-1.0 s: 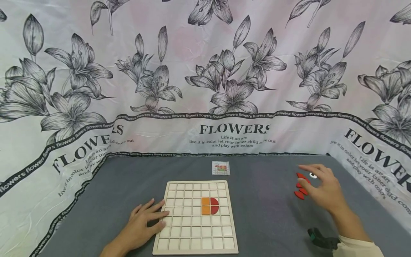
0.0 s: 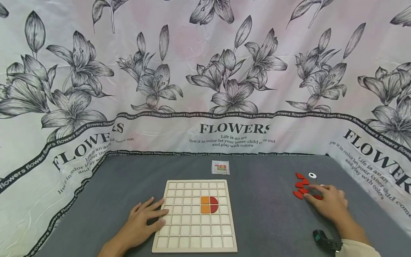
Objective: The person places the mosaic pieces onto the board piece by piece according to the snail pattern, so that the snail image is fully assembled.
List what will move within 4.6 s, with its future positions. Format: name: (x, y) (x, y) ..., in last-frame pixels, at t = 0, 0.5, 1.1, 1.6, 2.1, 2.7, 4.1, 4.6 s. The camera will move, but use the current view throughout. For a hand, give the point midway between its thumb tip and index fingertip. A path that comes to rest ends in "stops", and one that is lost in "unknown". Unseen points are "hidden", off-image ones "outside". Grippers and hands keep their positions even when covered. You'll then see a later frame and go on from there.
red quarter-circle tile: (303, 191) (304, 191) (306, 183) (300, 174) (280, 170) (248, 170) (194, 193) (196, 199)
right hand: (307, 189) (307, 191) (310, 184) (303, 173) (283, 169) (251, 169) (199, 191) (200, 195)

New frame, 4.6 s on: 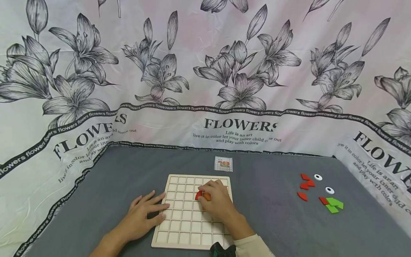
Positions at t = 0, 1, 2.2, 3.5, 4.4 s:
red quarter-circle tile: (302, 196) (302, 196) (302, 196) (302, 196) (300, 184)
right hand: (202, 192) (207, 182) (284, 174) (304, 192) (301, 184)

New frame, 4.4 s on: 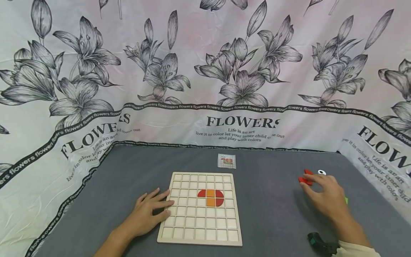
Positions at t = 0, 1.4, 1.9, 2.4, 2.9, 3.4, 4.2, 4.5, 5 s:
red quarter-circle tile: (303, 180) (251, 176) (223, 181) (204, 187) (201, 197) (201, 201) stops
right hand: (304, 180) (252, 177) (225, 181) (206, 188) (203, 196) (202, 200) (216, 186) (237, 176) (284, 174)

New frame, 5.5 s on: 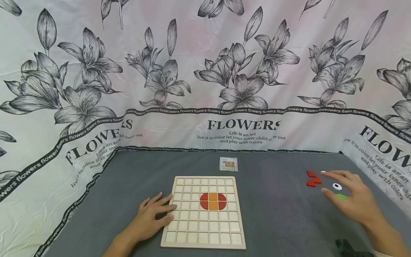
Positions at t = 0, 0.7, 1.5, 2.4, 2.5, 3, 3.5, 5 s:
red quarter-circle tile: (330, 196) (330, 196) (329, 197) (297, 192) (293, 192) (272, 191) (244, 196) (222, 216)
right hand: (321, 180) (331, 192) (329, 196) (295, 194) (291, 194) (268, 193) (241, 199) (226, 215)

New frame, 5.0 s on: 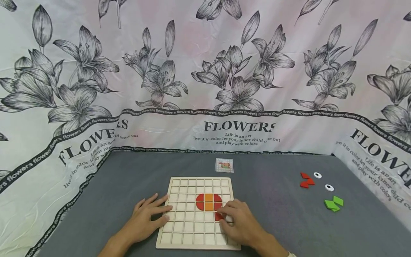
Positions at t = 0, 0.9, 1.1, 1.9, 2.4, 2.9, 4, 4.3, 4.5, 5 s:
green square tile: (330, 204) (330, 204) (330, 204) (330, 204) (330, 204) (329, 205) (294, 193) (277, 198) (263, 201) (231, 208)
right hand: (222, 216) (265, 191) (284, 188) (323, 192) (327, 204) (326, 204) (292, 195) (275, 200) (262, 202) (230, 209)

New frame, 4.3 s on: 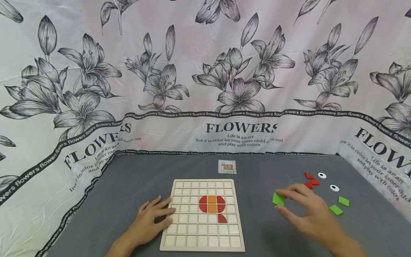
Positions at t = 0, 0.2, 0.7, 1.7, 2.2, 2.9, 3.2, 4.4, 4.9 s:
green square tile: (279, 199) (265, 202) (233, 209) (213, 217) stops
right hand: (278, 201) (265, 204) (233, 210) (213, 217) (213, 217) (233, 210) (259, 205) (334, 200) (335, 207)

